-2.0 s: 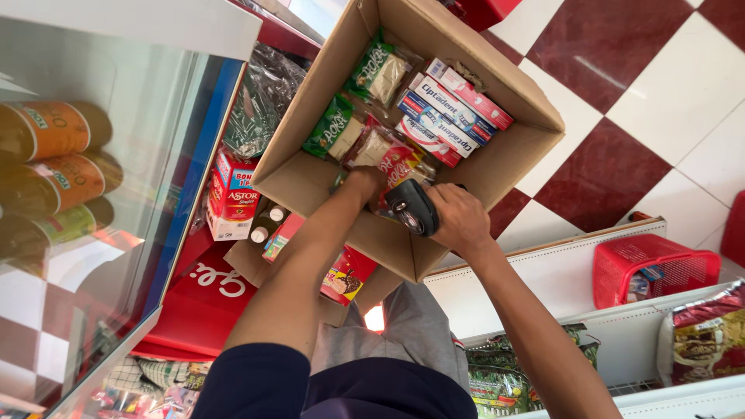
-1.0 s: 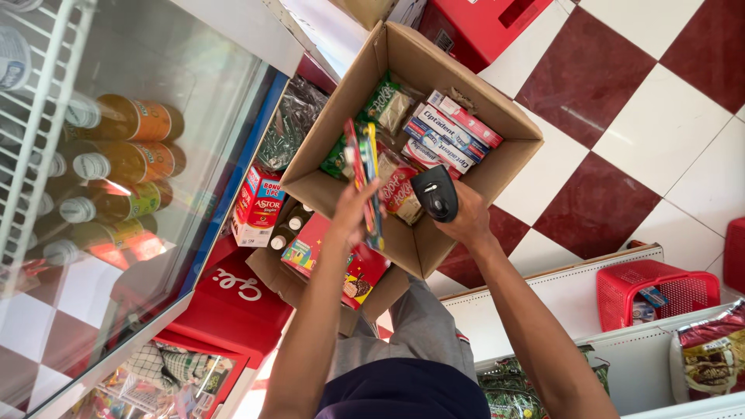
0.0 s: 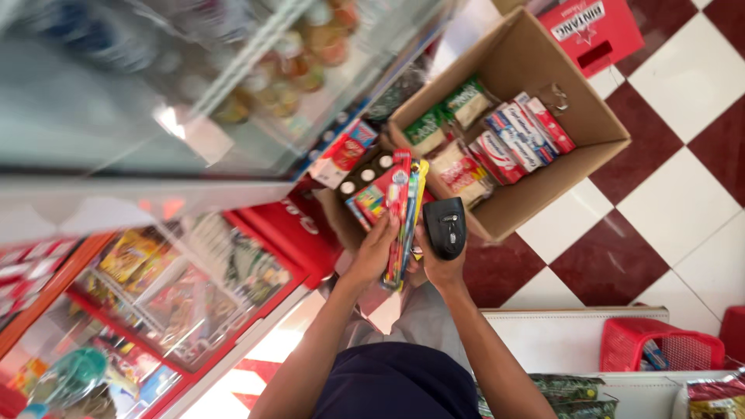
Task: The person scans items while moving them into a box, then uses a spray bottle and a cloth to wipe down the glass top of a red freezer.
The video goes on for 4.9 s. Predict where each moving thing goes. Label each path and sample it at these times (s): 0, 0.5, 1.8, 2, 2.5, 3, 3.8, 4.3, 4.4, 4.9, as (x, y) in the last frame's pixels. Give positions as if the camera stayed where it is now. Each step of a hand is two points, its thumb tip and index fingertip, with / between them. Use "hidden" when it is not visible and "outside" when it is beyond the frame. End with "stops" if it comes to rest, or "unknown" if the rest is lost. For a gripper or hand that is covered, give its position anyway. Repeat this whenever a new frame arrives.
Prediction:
black barcode scanner: (445, 227) (327, 268) (244, 253) (235, 257) (195, 268) (188, 273) (178, 288) (195, 266) (194, 264) (198, 261)
bunch of packaged toothbrushes: (404, 216) (306, 278) (197, 236) (188, 244) (170, 264) (167, 277) (169, 281) (173, 274) (179, 271) (182, 273)
left hand: (394, 220)/(407, 213) (295, 258)/(293, 228) (214, 274)/(209, 259) (213, 272)/(215, 257) (218, 283)/(217, 271) (219, 293)/(216, 285) (218, 293)/(213, 279) (205, 295)/(186, 273) (210, 294)/(184, 273) (210, 294)/(195, 270)
right hand: (419, 230)/(425, 220) (320, 272)/(317, 241) (225, 273)/(228, 262) (218, 276)/(224, 271) (185, 294)/(191, 283) (174, 298)/(184, 292) (168, 315)/(174, 303) (186, 290)/(190, 273) (188, 290)/(194, 275) (190, 288)/(197, 270)

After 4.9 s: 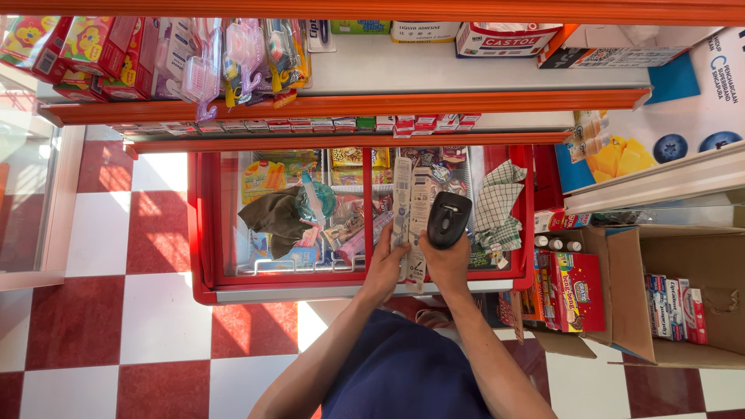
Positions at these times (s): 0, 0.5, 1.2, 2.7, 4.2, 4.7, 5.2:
black barcode scanner: (448, 219) (437, 228) (412, 198) (373, 92) (415, 206) (452, 232) (474, 233)
bunch of packaged toothbrushes: (410, 214) (394, 215) (346, 147) (306, 65) stops
dark olive cloth: (276, 219) (276, 219) (276, 219) (276, 219) (310, 219) (380, 210) (406, 196)
teal spray bottle: (318, 199) (318, 199) (318, 199) (318, 199) (372, 207) (408, 218) (429, 222)
left hand: (407, 245)/(404, 219) (390, 229)/(403, 223) (349, 181)/(366, 177) (295, 106)/(294, 94) (309, 236)/(297, 223) (382, 235)/(367, 205) (438, 244)/(419, 202)
right hand: (421, 232)/(434, 224) (409, 238)/(416, 225) (375, 227)/(382, 191) (334, 97)/(348, 89) (383, 212)/(393, 205) (421, 236)/(431, 223) (452, 242)/(455, 225)

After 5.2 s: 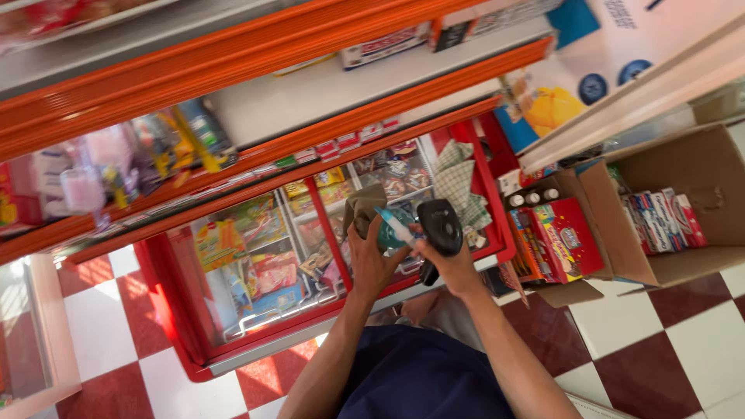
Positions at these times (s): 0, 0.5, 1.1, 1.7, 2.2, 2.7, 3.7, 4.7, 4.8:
black barcode scanner: (439, 228) (458, 181) (457, 172) stops
dark olive cloth: (364, 211) (407, 212) (440, 239) (351, 271) (205, 330) (195, 329) (196, 251) (192, 233) (187, 257)
teal spray bottle: (397, 227) (438, 231) (471, 239) (391, 273) (271, 323) (251, 326) (221, 327) (196, 334) (189, 338)
left hand: (410, 248)/(379, 213) (441, 246)/(413, 217) (469, 267)/(445, 231) (347, 279)/(338, 264) (211, 343)/(199, 339) (199, 341)/(186, 338) (218, 292)/(221, 277) (192, 286)/(186, 287) (186, 292)/(181, 294)
right hand: (420, 244)/(419, 225) (447, 205)/(475, 179) (443, 244)/(438, 209) (383, 256)/(377, 228) (254, 287)/(273, 278) (240, 294)/(259, 285) (259, 298)/(239, 275) (214, 241)/(196, 217) (216, 269)/(195, 255)

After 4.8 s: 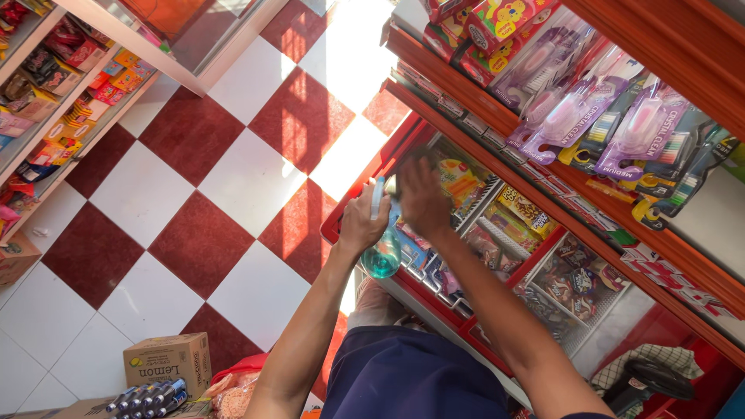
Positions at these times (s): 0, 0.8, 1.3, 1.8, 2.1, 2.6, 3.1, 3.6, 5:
dark olive cloth: (413, 172) (412, 207) (419, 164) (452, 166) (395, 210) (425, 171) (429, 183) (409, 214) (434, 175)
teal spray bottle: (380, 249) (377, 245) (378, 246) (379, 249) (355, 271) stops
left hand: (388, 196)/(378, 189) (381, 196)/(377, 193) (382, 195)/(378, 192) (381, 197)/(380, 196) (364, 219)/(363, 221) (372, 225)/(367, 208) (373, 230)/(370, 213) (371, 231)/(371, 217) (373, 227)/(369, 210)
right hand: (403, 194)/(405, 168) (398, 243)/(392, 221) (405, 184)/(416, 160) (439, 186)/(437, 162) (391, 234)/(395, 226) (406, 189)/(412, 165) (420, 202)/(420, 179) (420, 236)/(406, 219) (419, 203)/(417, 177)

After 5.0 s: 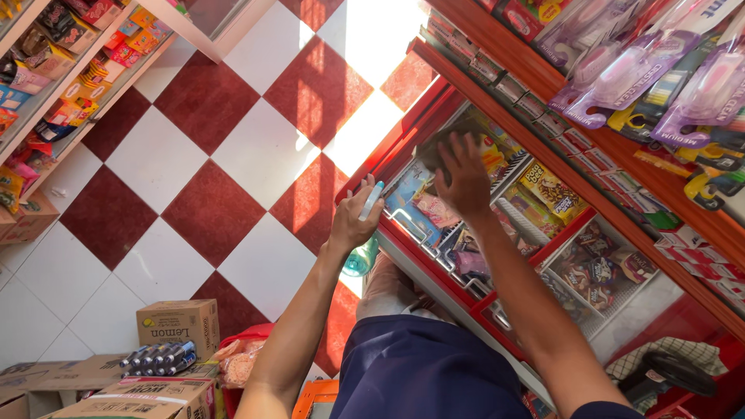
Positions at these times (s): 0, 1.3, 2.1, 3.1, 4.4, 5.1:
dark olive cloth: (448, 149) (413, 221) (448, 156) (378, 189) (383, 194) (435, 174)
teal spray bottle: (360, 250) (371, 274) (349, 254) (337, 241) stops
left hand: (381, 202)/(377, 184) (389, 226)/(388, 223) (363, 214)/(352, 188) (353, 212)/(350, 194) stops
right hand: (430, 179)/(430, 152) (417, 250)/(406, 234) (451, 181)/(438, 162) (375, 219)/(369, 196) (377, 223)/(378, 201) (415, 198)/(424, 174)

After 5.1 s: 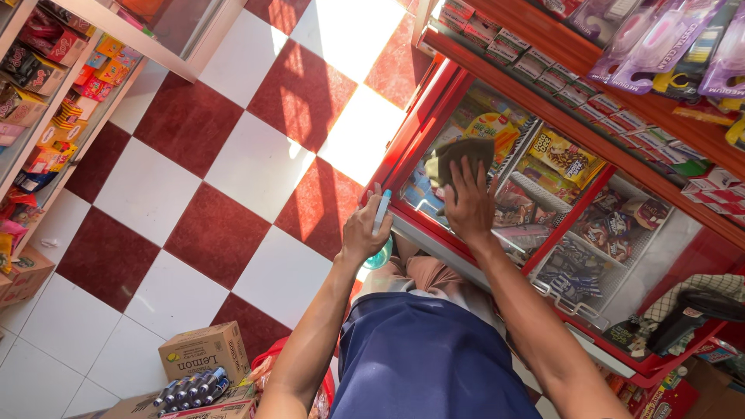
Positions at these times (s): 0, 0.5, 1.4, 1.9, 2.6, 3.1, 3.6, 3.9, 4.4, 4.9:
dark olive cloth: (459, 163) (444, 175) (423, 175) (430, 147) (415, 101) (397, 130) (415, 139) (414, 132) (414, 97) (403, 133)
teal spray bottle: (377, 247) (375, 249) (374, 249) (370, 248) (367, 237) (384, 220) (460, 217) (459, 221) (410, 189) (393, 196)
left hand: (390, 214)/(384, 198) (387, 217)/(383, 205) (386, 216)/(383, 202) (381, 216)/(379, 204) (381, 205)/(377, 191) (387, 172)/(391, 165) (427, 146)/(403, 124) (417, 150)/(406, 130) (419, 104)/(419, 90) (399, 135)/(401, 117)
right hand: (442, 190)/(447, 164) (446, 204)/(441, 178) (416, 204)/(414, 188) (445, 157)/(436, 135) (396, 136)/(402, 112) (407, 154)/(403, 139) (438, 205)/(455, 157) (444, 205)/(457, 166) (416, 163)/(417, 150) (414, 175)/(413, 159)

